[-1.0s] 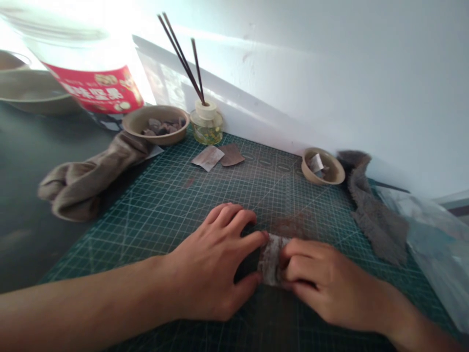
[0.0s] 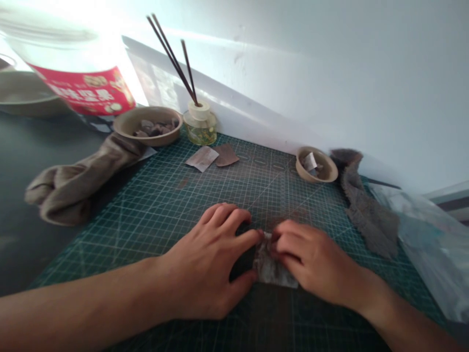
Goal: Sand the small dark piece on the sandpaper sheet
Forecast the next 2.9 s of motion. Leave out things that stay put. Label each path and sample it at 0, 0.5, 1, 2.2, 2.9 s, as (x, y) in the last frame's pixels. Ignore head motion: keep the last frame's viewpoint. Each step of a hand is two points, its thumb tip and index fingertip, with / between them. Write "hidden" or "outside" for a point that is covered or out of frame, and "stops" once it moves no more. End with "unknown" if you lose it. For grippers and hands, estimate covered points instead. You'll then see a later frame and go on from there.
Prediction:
small dark piece: (272, 247) (277, 254) (282, 262) hidden (283, 233)

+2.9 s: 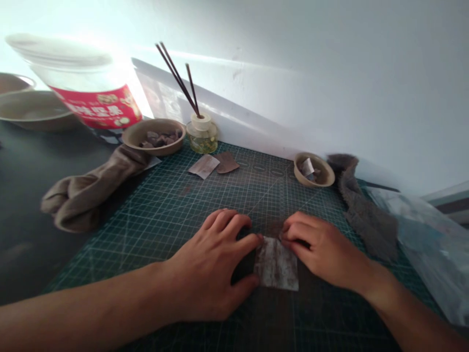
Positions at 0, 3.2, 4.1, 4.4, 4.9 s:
small dark piece: (283, 239) hidden (271, 248) stops
left hand: (253, 280)/(260, 251) (247, 273)/(257, 253) (253, 282)/(257, 252) stops
right hand: (287, 259)/(288, 270) (259, 271)/(256, 279) (275, 261)/(276, 270) (279, 261)/(281, 272) (285, 265)/(285, 276)

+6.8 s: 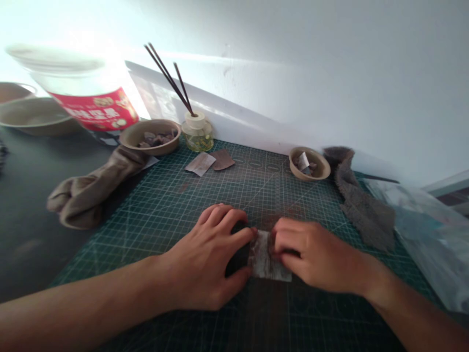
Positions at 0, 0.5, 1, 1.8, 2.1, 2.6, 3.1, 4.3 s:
small dark piece: (272, 248) (269, 232) hidden hidden hidden hidden (269, 230) (300, 193)
worn gray sandpaper sheet: (269, 256) (268, 254) (264, 260) (258, 254) (259, 256) (266, 256) stops
left hand: (245, 268)/(253, 242) (244, 268)/(254, 240) (244, 268)/(253, 242) (242, 267)/(254, 242) (242, 267)/(254, 242) (243, 266)/(253, 241) (243, 264)/(256, 237) (289, 196)/(296, 194)
right hand: (271, 253)/(272, 260) (272, 252)/(273, 259) (274, 249)/(275, 257) (274, 257)/(275, 264) (274, 253)/(275, 261) (276, 257)/(277, 265) (272, 232)/(271, 236) (310, 194)/(306, 197)

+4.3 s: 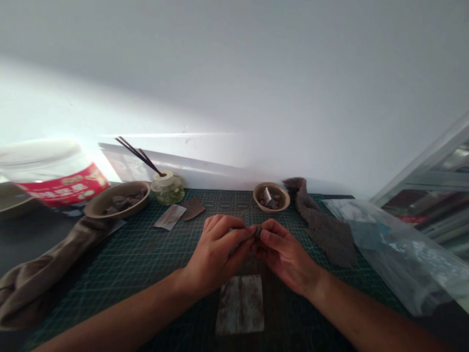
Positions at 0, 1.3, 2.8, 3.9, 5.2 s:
small dark piece: (257, 233) (256, 246) (254, 258) hidden hidden
left hand: (249, 237)/(254, 234) (243, 248)/(254, 247) (244, 271)/(255, 249) (255, 237)/(255, 224) (217, 290)/(211, 273)
right hand: (262, 233)/(264, 235) (262, 246)/(259, 237) (263, 261)/(259, 248) (266, 222)/(264, 228) (245, 294)/(245, 273)

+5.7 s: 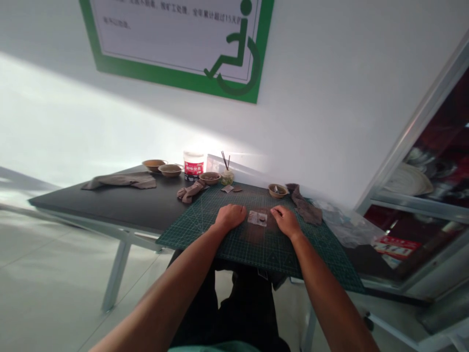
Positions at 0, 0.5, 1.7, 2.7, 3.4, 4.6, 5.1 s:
right hand: (270, 212)/(271, 207) (262, 219)/(261, 213) (260, 222)/(260, 216) (255, 224)/(255, 218) (256, 223)/(256, 216) (256, 226)/(255, 220) (257, 226)/(257, 222)

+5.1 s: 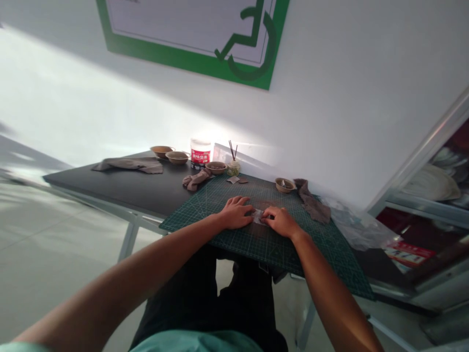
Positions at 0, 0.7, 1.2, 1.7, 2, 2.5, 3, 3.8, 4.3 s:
small dark piece: hidden hidden hidden (262, 211) (260, 210) hidden hidden hidden (272, 195)
right hand: (261, 219)/(261, 215) (261, 221)/(262, 220) (261, 217)/(263, 219) (262, 214)/(264, 218) (263, 214)/(264, 218) (262, 215)/(263, 219) (262, 217)/(264, 220) (263, 216)/(264, 220) (273, 198)/(272, 198)

